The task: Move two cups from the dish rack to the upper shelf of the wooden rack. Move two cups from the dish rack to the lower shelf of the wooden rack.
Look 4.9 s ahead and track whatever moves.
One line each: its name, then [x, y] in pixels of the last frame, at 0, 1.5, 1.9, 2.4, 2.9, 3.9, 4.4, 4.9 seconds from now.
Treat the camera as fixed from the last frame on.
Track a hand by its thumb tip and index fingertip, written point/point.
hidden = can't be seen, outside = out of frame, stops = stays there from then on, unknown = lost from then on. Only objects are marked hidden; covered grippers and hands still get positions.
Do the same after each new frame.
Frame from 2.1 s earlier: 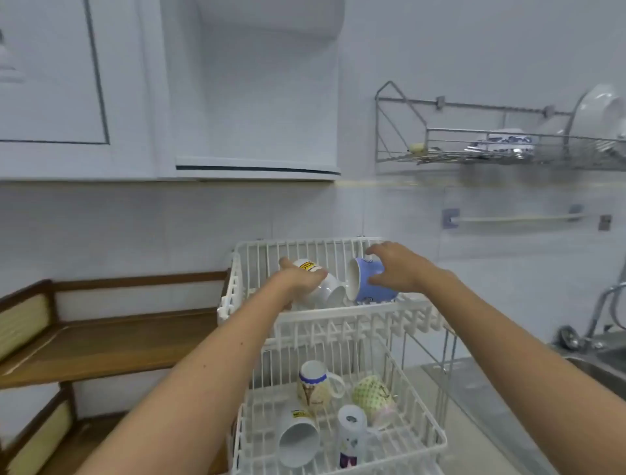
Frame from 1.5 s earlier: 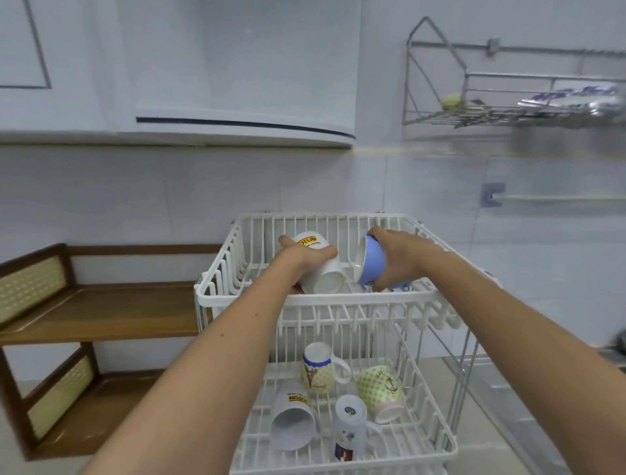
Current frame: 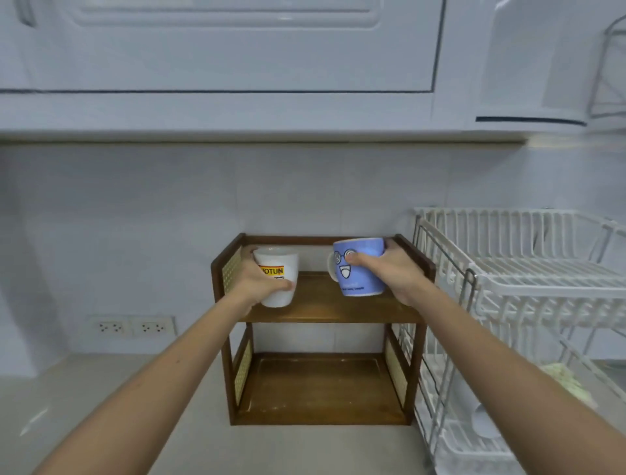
blue cartoon face mug: [359, 266] [320, 274] stops
white Jotun mug: [484, 416] [484, 416] [484, 416] [490, 407] [488, 399] [508, 390] outside [278, 394]
green patterned mug: [567, 384] [567, 384] [567, 384] [567, 384] [556, 382] [589, 369] [559, 452] [342, 403]
left hand: [295, 287]/[260, 251] [283, 299]/[258, 272] [429, 419]/[447, 412] [500, 395]/[457, 378] [518, 384]/[457, 382] [520, 371]/[486, 371] [458, 466]/[432, 429] [295, 392]/[286, 353]
right hand: [344, 261]/[357, 253] [339, 299]/[354, 272] [480, 416]/[468, 402] [578, 396]/[565, 381] [542, 391]/[571, 372] [574, 374]/[584, 348] outside/[504, 420] [330, 418]/[346, 378]

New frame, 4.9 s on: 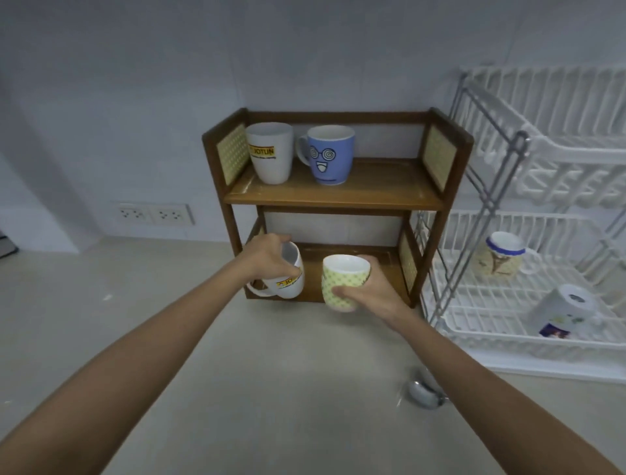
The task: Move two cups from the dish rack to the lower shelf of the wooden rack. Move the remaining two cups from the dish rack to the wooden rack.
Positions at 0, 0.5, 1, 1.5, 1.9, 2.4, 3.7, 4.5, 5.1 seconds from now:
white Jotun mug: [284, 272] [287, 258] [288, 260] [283, 258] stops
green patterned mug: [344, 282] [327, 261] stops
cream Eiffel Tower mug: [501, 256] [501, 256] [501, 256] [501, 256] [501, 256] [501, 256] [605, 270] [392, 184] [390, 160]
small white mug with red-blue logo: [561, 312] [561, 312] [561, 312] [561, 312] [561, 312] hidden [558, 323] [319, 246] [338, 245]
left hand: [298, 271]/[292, 236] [295, 262]/[295, 240] [297, 264]/[297, 236] [357, 290]/[364, 281] [499, 344]/[521, 342] [542, 310]/[586, 311] [550, 350]/[546, 289] [337, 254]/[313, 238] [349, 252]/[327, 237]
right hand: [332, 294]/[351, 261] [310, 269]/[341, 245] [315, 277]/[344, 256] [411, 306]/[408, 291] [573, 311]/[566, 302] [577, 261]/[565, 254] [584, 294]/[599, 250] [367, 200]/[412, 158] [370, 163]/[415, 147]

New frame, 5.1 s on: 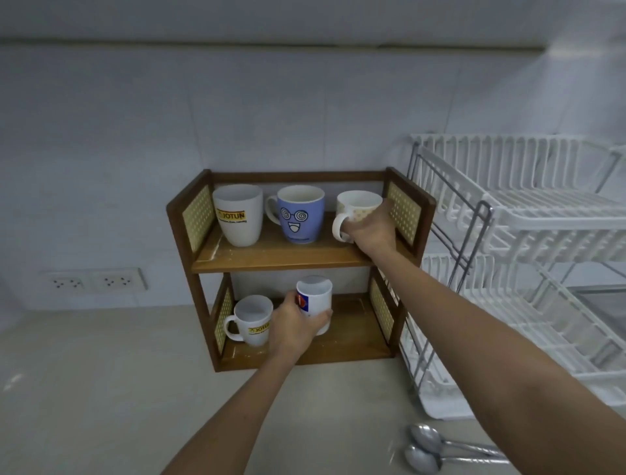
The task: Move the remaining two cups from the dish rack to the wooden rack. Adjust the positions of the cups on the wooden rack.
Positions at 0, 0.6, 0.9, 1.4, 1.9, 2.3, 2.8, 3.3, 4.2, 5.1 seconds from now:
cream Eiffel Tower mug: [358, 214] [356, 215] [356, 215] [356, 215] [356, 215] [356, 215] [356, 215] [356, 214] [340, 212] [370, 211]
small white mug with red-blue logo: [314, 303] [339, 303] [353, 307] [349, 308] stops
left hand: [327, 309]/[302, 294] [355, 312]/[329, 295] [368, 316]/[344, 301] [355, 319]/[336, 302] [290, 276]/[295, 274] [250, 191]/[238, 163] [253, 194]/[244, 179] [324, 197]/[309, 171] [293, 257]/[299, 253] [264, 317]/[255, 288]
right hand: [340, 218]/[379, 200] [343, 383]/[367, 357] [321, 407]/[361, 369] [320, 406]/[361, 368] [326, 339]/[333, 354] [279, 193]/[287, 173] [285, 216]/[280, 188] [359, 219]/[334, 190] [328, 212]/[332, 206] [290, 325]/[303, 287]

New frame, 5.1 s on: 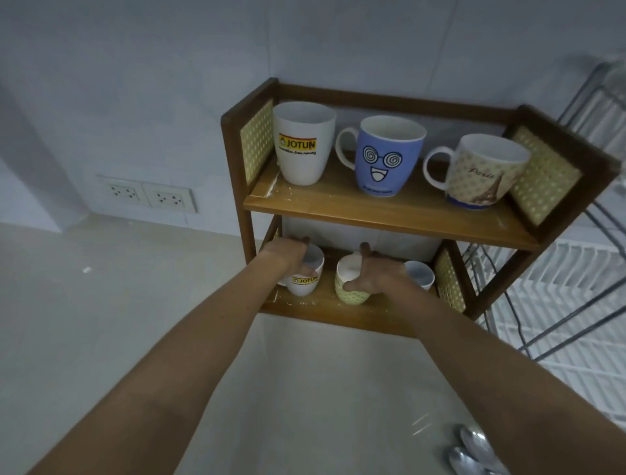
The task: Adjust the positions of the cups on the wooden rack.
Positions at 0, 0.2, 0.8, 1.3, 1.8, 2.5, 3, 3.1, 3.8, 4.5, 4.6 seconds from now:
green patterned mug: [353, 280] [360, 283] stops
small white mug with red-blue logo: [419, 277] [419, 277] [419, 277] [410, 287] [417, 293] [417, 295] [414, 294] [414, 295] [419, 293] stops
left hand: [314, 272]/[308, 238] [308, 272]/[311, 240] [307, 272]/[315, 240] [372, 285]/[367, 252] [373, 292]/[365, 260] [371, 291]/[364, 260] [363, 293]/[356, 258] [361, 298]/[354, 263] [386, 210]/[395, 194] [330, 135]/[281, 97] [329, 135]/[281, 102]
right hand: [342, 287]/[362, 248] [365, 296]/[352, 258] [361, 298]/[351, 258] [403, 289]/[400, 267] [427, 298]/[405, 277] [424, 302]/[403, 280] [409, 305]/[408, 259] [410, 306]/[411, 261] [458, 201]/[451, 189] [364, 156]/[397, 137] [366, 155]/[395, 137]

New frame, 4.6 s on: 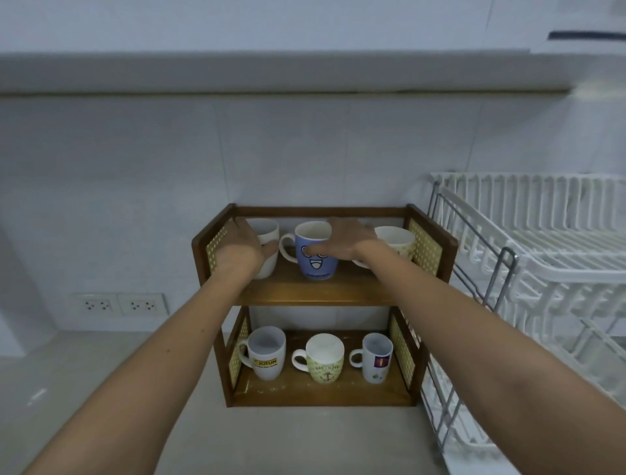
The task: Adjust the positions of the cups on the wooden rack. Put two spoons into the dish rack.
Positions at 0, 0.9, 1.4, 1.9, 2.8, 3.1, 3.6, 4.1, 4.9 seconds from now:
blue cartoon face mug: [316, 251] [326, 249] stops
metal spoon: outside outside outside outside outside outside outside [484, 379] [466, 395]
metal spoon: outside outside outside outside outside outside outside [514, 381] [497, 389]
left hand: [275, 239]/[238, 220] [336, 247]/[298, 229] [340, 249]/[300, 233] [349, 312]/[333, 279] outside outside outside [507, 388]/[499, 385] [487, 398]/[475, 400]
right hand: [302, 251]/[325, 234] [370, 257]/[374, 230] [372, 257]/[373, 228] [404, 314]/[392, 275] outside outside outside [535, 395]/[536, 400] [509, 398]/[521, 401]

